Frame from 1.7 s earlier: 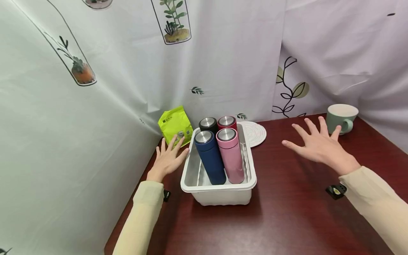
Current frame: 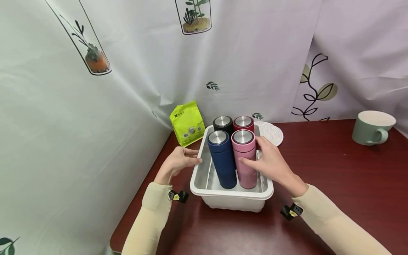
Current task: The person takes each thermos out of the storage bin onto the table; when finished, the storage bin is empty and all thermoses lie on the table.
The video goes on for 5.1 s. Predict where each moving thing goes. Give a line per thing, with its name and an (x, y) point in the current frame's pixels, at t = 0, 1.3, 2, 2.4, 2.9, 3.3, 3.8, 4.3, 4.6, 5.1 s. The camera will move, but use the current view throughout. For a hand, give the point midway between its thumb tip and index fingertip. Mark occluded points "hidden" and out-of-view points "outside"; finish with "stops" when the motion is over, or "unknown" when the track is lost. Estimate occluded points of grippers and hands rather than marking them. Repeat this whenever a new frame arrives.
pink thermos: (245, 160) (248, 154) (257, 143) (268, 133) (283, 127) (293, 127) (293, 129) (289, 132) (286, 135) (286, 135)
right hand: (243, 149) (247, 146) (258, 135) (272, 125) (288, 120) (298, 120) (297, 123) (293, 126) (290, 127) (288, 125)

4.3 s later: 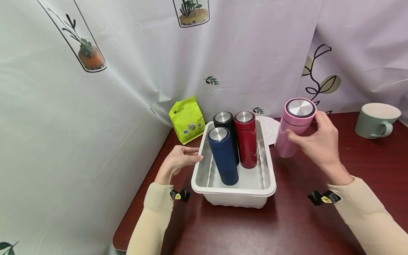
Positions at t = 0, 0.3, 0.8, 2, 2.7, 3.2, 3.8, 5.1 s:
right hand: (297, 121) (293, 122) (291, 120) (290, 119) (300, 114) (297, 115) (278, 118) (244, 127)

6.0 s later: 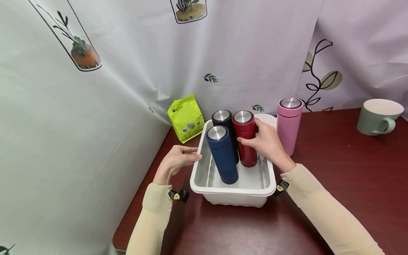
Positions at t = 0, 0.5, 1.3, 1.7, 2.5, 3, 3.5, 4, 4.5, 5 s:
red thermos: (246, 140) (246, 139) (248, 138) (251, 136) (258, 129) (265, 126) (279, 120) (292, 119) (304, 122) (307, 129)
right hand: (241, 131) (242, 130) (244, 129) (247, 127) (256, 122) (263, 119) (279, 115) (294, 116) (307, 118) (308, 124)

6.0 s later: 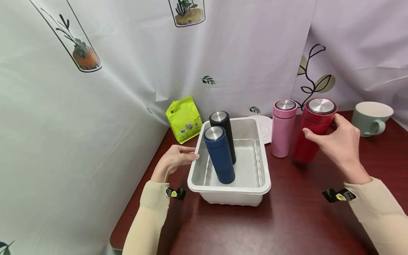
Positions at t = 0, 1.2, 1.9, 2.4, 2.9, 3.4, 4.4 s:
right hand: (314, 124) (321, 121) (323, 119) (326, 119) (332, 120) (340, 114) (303, 118)

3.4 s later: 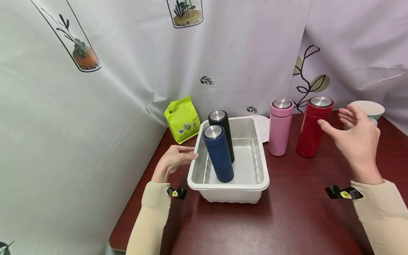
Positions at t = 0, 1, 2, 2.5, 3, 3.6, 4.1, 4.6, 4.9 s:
right hand: (335, 111) (299, 116) (249, 133) (234, 140) (224, 143) (219, 145) (216, 148) stops

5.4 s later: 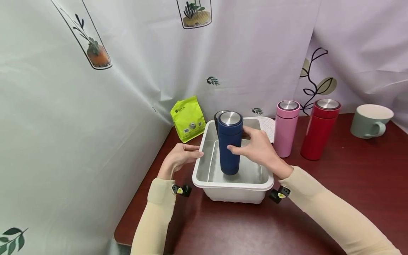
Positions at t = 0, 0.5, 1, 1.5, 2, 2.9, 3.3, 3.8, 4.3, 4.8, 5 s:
dark blue thermos: (229, 143) (238, 137) (247, 130) (256, 124) (272, 116) (302, 114) (308, 118) (318, 126) (325, 132) (333, 135) (335, 136)
right hand: (228, 140) (239, 131) (249, 124) (259, 119) (275, 115) (307, 113) (314, 117) (321, 124) (332, 129) (339, 133) (342, 134)

